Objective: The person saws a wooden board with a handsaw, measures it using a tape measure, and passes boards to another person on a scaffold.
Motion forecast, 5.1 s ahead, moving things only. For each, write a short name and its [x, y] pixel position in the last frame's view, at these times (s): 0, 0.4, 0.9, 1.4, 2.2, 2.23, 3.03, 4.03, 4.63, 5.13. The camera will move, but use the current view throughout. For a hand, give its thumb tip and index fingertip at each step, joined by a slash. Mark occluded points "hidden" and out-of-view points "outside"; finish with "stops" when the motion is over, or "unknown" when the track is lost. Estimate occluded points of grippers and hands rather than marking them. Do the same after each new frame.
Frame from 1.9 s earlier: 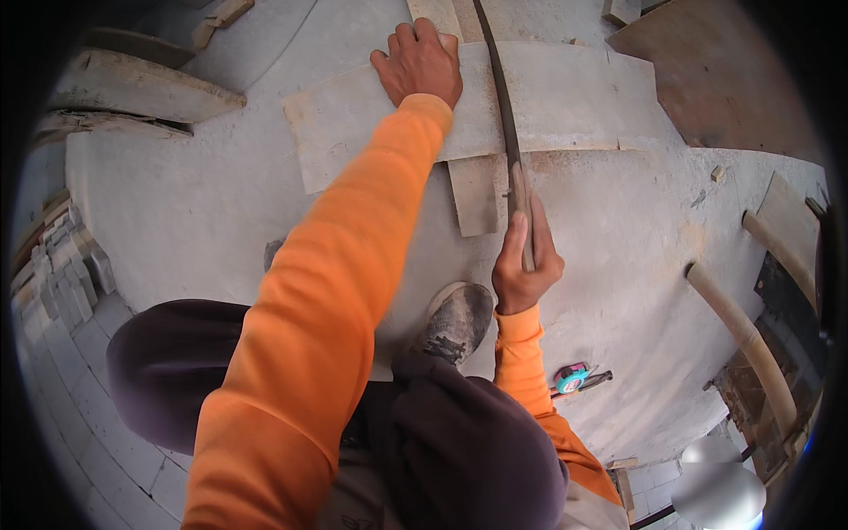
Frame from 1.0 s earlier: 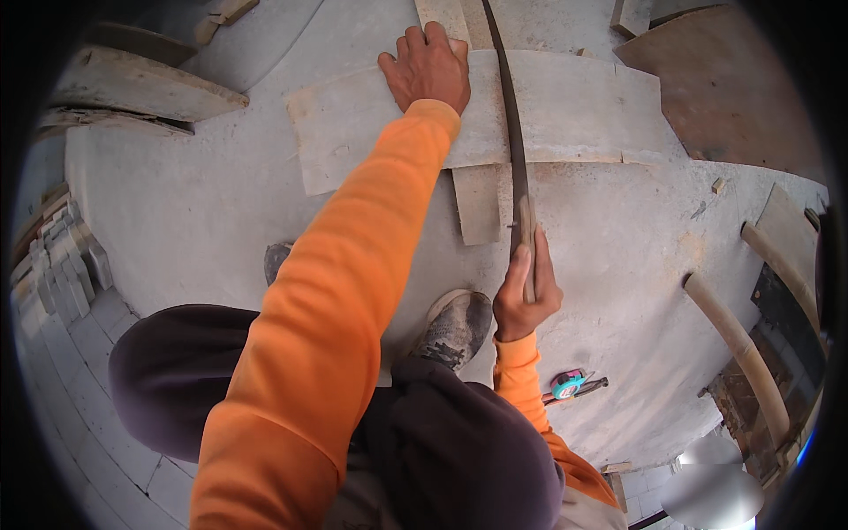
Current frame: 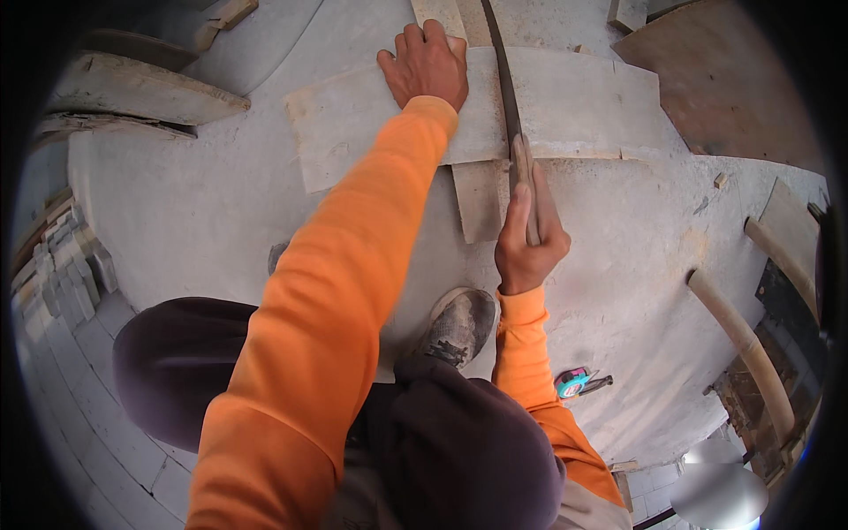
handsaw with wooden handle: [511, 119] [508, 162] [515, 127] [514, 110] [515, 221] [514, 205] [508, 225] [506, 142] [513, 227] [512, 234]
left hand: [447, 42]/[433, 44] [444, 42]/[430, 45] [447, 44]/[431, 47] [447, 43]/[433, 43] [443, 40]/[429, 43] [439, 40]/[424, 42] [441, 39]/[427, 42] [467, 48]/[456, 45] stops
right hand: [520, 215]/[535, 192] [520, 262]/[534, 238] [518, 226]/[534, 202] [519, 210]/[535, 186] [514, 320]/[525, 297] [512, 302]/[523, 280] [504, 324]/[517, 306] [509, 236]/[526, 214] [509, 327]/[524, 306] [511, 336]/[527, 314]

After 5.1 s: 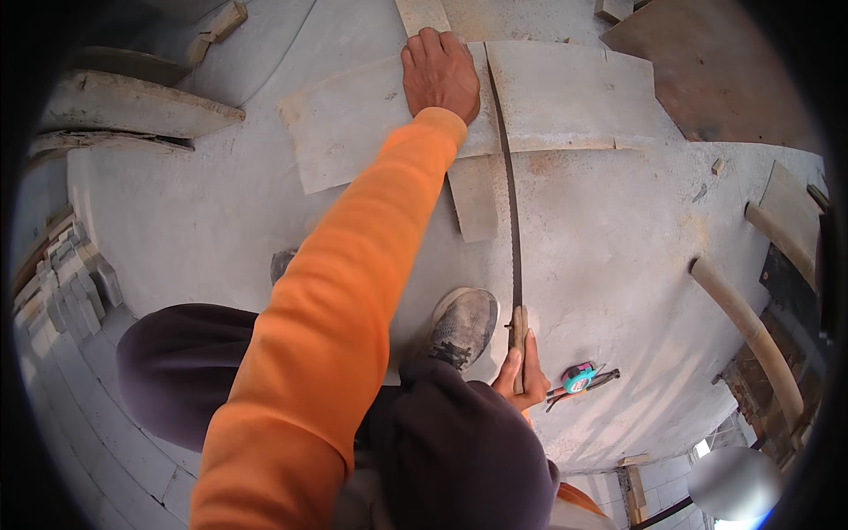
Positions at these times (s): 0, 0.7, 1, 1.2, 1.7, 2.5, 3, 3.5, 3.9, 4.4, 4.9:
handsaw with wooden handle: [515, 232] [507, 125] [509, 181] [499, 154] [505, 195] [510, 124] [508, 158] [506, 191] [504, 159] [510, 185] [512, 218]
right hand: [518, 334]/[533, 311] [527, 217]/[541, 195] [527, 280]/[538, 258] [528, 243]/[542, 220] [522, 289]/[535, 267] [524, 212]/[534, 189] [524, 245]/[537, 222] [519, 283]/[532, 260] [523, 248]/[535, 227] [521, 276]/[534, 256] [517, 317]/[531, 297]

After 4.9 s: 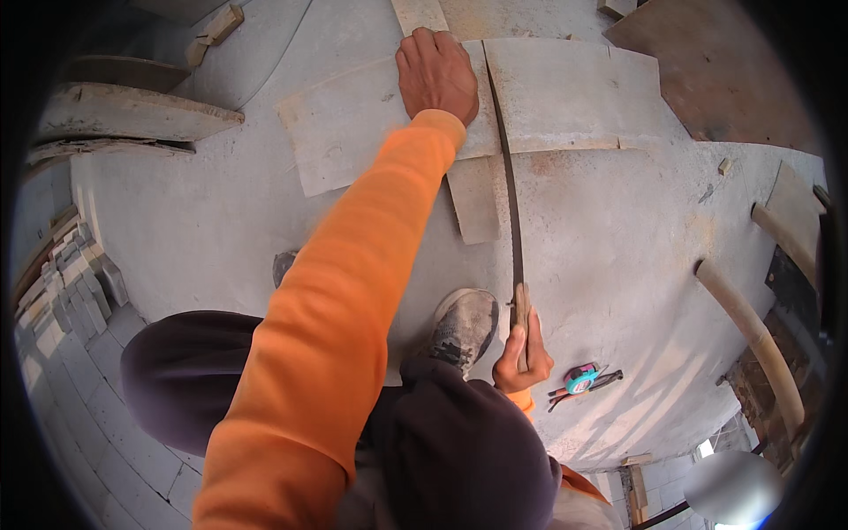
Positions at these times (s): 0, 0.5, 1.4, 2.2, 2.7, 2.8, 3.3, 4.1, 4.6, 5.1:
handsaw with wooden handle: [514, 219] [511, 217] [516, 223] [504, 122] [510, 166] [516, 226] [516, 231] [510, 177] [515, 204] [513, 214]
right hand: [518, 320]/[532, 300] [519, 312]/[533, 290] [518, 318]/[532, 296] [522, 212]/[535, 190] [524, 262]/[539, 241] [520, 330]/[534, 311] [518, 334]/[531, 314] [526, 271]/[539, 250] [520, 304]/[533, 283] [521, 315]/[534, 293]

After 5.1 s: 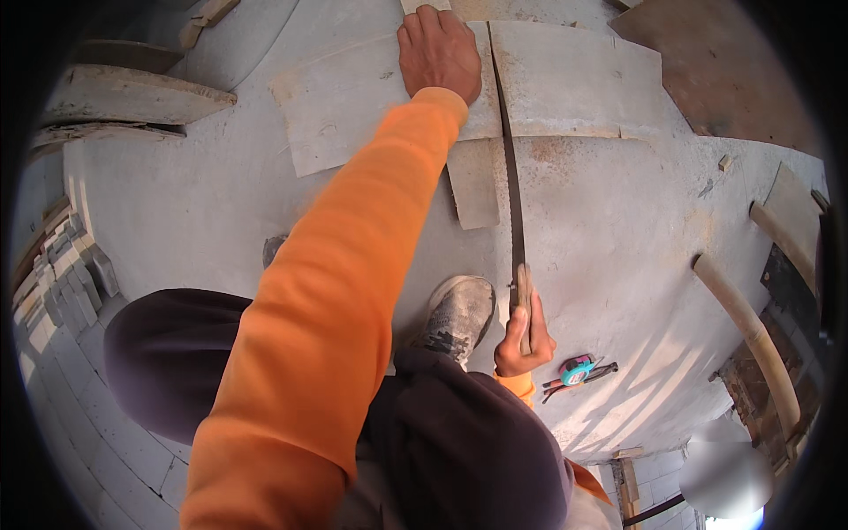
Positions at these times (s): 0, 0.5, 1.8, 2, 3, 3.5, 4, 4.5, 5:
handsaw with wooden handle: [514, 201] [514, 201] [633, 315] [621, 301] [595, 277] stops
short wide wooden board piece: [582, 79] [582, 79] [582, 79] [582, 79] [645, 91] [639, 64] hidden hidden hidden
wide pale wooden board piece: [376, 98] [379, 98] [391, 93] [363, 80] [320, 80] stops
left hand: [462, 27]/[450, 28] [459, 27]/[448, 27] [426, 3]/[413, 16] outside [619, 117]/[618, 79] [618, 111]/[645, 54] unknown
right hand: [521, 303]/[534, 282] [519, 290]/[533, 270] [563, 353]/[587, 348] [558, 342]/[584, 339] [506, 305]/[546, 292] [468, 277]/[489, 259] unknown

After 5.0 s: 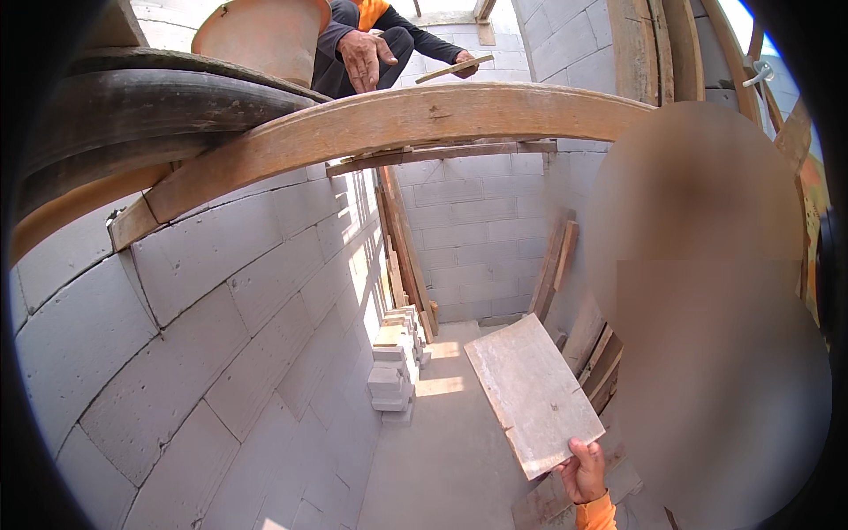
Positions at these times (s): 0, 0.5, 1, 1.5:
short wide wooden board piece: [533, 395] [505, 200] [471, 168] hidden
right hand: [579, 440]/[572, 428] [534, 247]/[522, 245] [495, 187]/[478, 191] outside

